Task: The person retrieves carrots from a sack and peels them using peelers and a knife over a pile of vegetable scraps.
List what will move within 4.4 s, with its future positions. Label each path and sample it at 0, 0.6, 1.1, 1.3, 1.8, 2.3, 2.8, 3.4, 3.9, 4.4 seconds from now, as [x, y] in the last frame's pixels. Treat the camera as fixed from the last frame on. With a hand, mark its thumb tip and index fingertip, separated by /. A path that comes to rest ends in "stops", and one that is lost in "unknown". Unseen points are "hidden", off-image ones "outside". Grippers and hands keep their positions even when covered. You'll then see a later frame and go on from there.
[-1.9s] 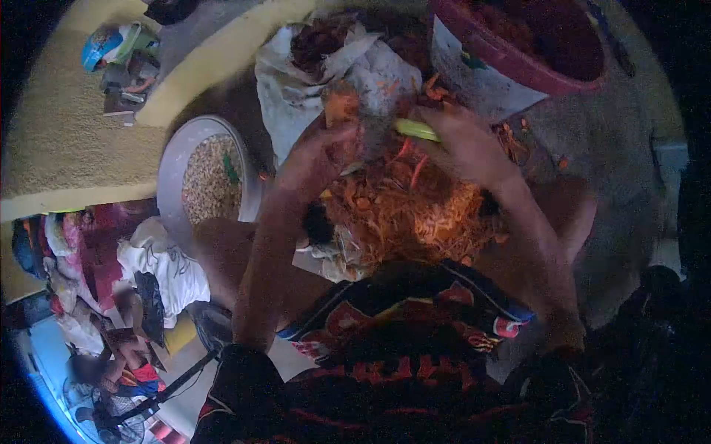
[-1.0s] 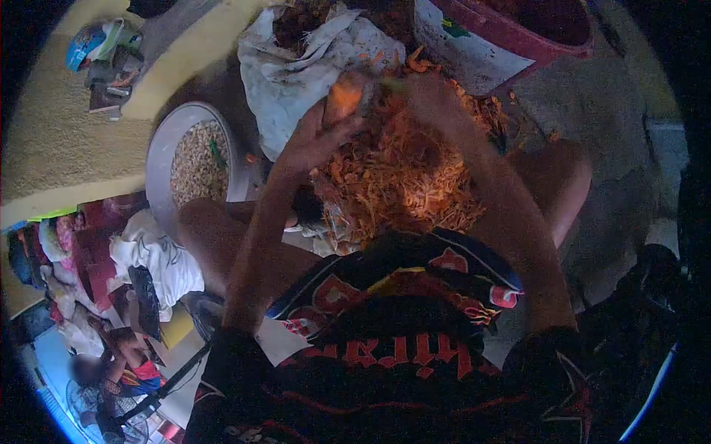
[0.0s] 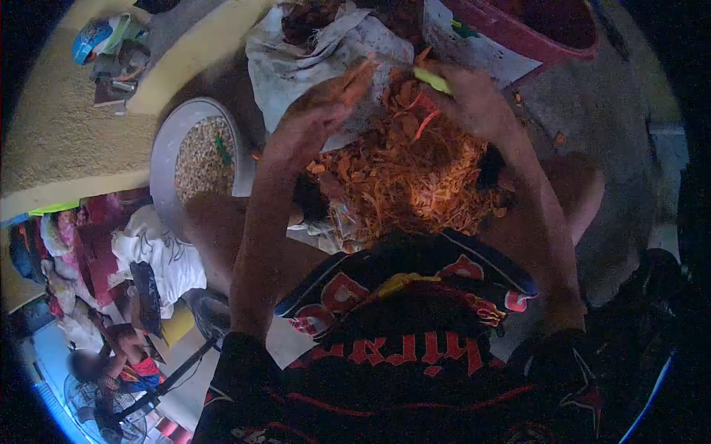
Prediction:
orange carrot: [350, 87] [354, 102] [349, 104] [344, 104] [359, 126] stops
knife with lime-green handle: [420, 73] [400, 94] [395, 99] [429, 66] [426, 99] [404, 136] [443, 49] [417, 71] [400, 128] [429, 52]
red vegetable peeler: [421, 114] [403, 133] [399, 132] [429, 110] [383, 134] [374, 126] [400, 73] [400, 100] [382, 120] [394, 71]
left hand: [341, 103]/[345, 77] [376, 112]/[353, 92] [374, 113]/[348, 89] [365, 119]/[345, 90] [349, 92]/[376, 97] [352, 93]/[373, 98] [349, 101]/[373, 102] [354, 97]/[375, 100] [355, 88]/[373, 89] [351, 96]/[375, 101]
right hand: [431, 94]/[432, 71] [407, 113]/[410, 92] [407, 115]/[408, 92] [434, 85]/[437, 72] [400, 109]/[403, 75] [399, 108]/[393, 77] [413, 74]/[419, 47] [405, 90]/[408, 63] [397, 102]/[398, 72] [404, 80]/[410, 59]

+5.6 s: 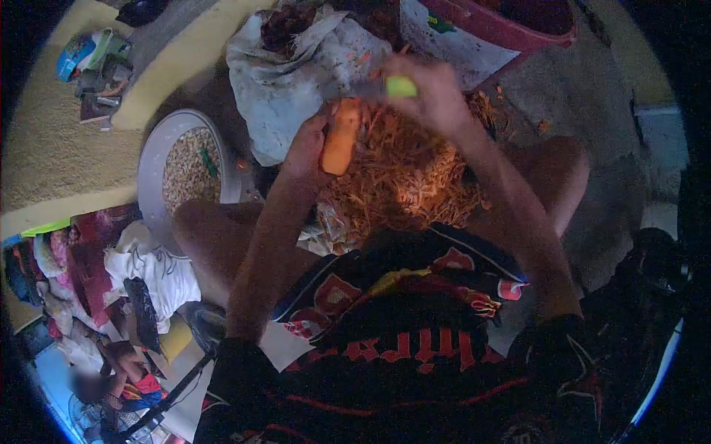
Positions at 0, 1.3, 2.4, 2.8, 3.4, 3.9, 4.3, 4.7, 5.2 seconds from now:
orange carrot: [341, 135] [336, 135] [327, 128] [330, 133] [333, 132] [330, 135] [335, 135] stops
knife with lime-green handle: [389, 87] [394, 76] [378, 131] [374, 126] [413, 59] [376, 122] [399, 52] [408, 39] [385, 100]
red vegetable peeler: [370, 108] [372, 109] [353, 125] [352, 121] [374, 69] [350, 118] [371, 72] [380, 69] [356, 130]
left hand: [332, 103]/[352, 105] [326, 101]/[348, 106] [317, 93]/[341, 99] [322, 96]/[345, 97] [325, 98]/[348, 100] [326, 93]/[347, 95] [324, 102]/[347, 103] [326, 97]/[348, 99] [327, 96]/[347, 99]
right hand: [383, 85]/[384, 60] [381, 79]/[390, 61] [364, 134]/[355, 94] [365, 108]/[367, 82] [376, 88]/[379, 58] [361, 108]/[364, 83] [375, 81]/[378, 55] [382, 66]/[384, 54] [372, 95]/[373, 77]

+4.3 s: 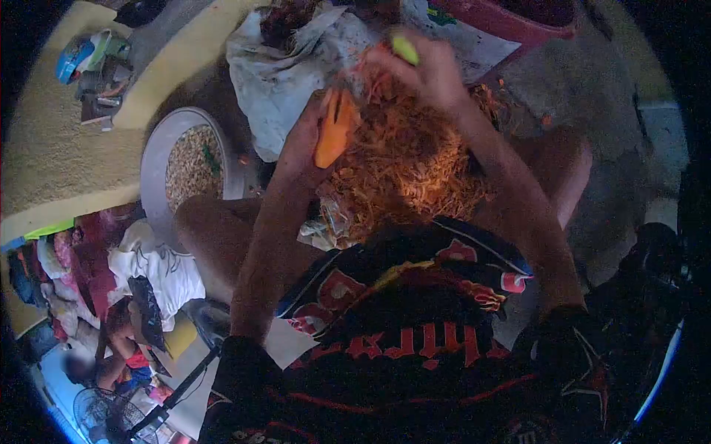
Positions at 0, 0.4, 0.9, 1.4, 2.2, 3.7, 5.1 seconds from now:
orange carrot: [336, 128] [337, 129] [336, 126] [340, 135] [334, 127] [340, 100] [339, 101]
knife with lime-green handle: [399, 44] [407, 30] [385, 91] [402, 29] [409, 26] [385, 80] [372, 98]
red vegetable peeler: [371, 64] [380, 61] [357, 122] [380, 67] [390, 65] [398, 120] [388, 127]
left hand: [324, 95]/[347, 96] [326, 90]/[348, 92] [327, 89]/[347, 92] [330, 92]/[348, 96] [330, 100]/[350, 104] [362, 123]/[353, 106] [356, 127]/[351, 115]
right hand: [375, 74]/[377, 47] [381, 58]/[384, 46] [372, 87]/[373, 69] [382, 68]/[384, 54] [395, 48]/[404, 38] [401, 99]/[401, 83] [398, 111]/[395, 94]

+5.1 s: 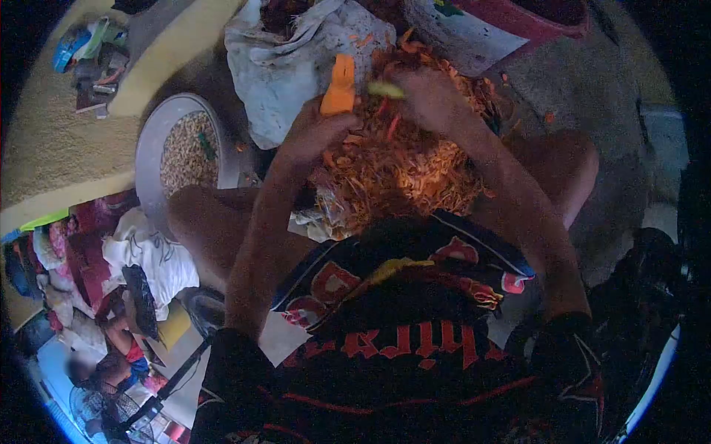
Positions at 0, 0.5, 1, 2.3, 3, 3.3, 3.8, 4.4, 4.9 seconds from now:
orange carrot: [339, 89] [345, 98] [330, 78] [331, 73] [443, 73] outside hidden hidden hidden
knife with lime-green handle: [373, 87] [368, 88] [402, 44] [371, 77] [412, 72] [427, 72] [435, 43] [413, 54] [418, 65]
red vegetable peeler: [389, 117] [385, 121] [404, 87] [378, 108] [420, 112] [436, 114] hidden hidden hidden
left hand: [356, 116]/[351, 103] [359, 119]/[355, 111] [354, 97]/[338, 88] [346, 85]/[334, 60] [441, 86]/[454, 49] outside [294, 1]/outside outside outside
right hand: [400, 101]/[397, 83] [395, 102]/[392, 88] [412, 65]/[422, 57] [382, 93]/[375, 65] [415, 83]/[409, 63] [441, 94]/[445, 72] [440, 51]/[445, 39] [432, 54]/[435, 45] [438, 72]/[440, 54]

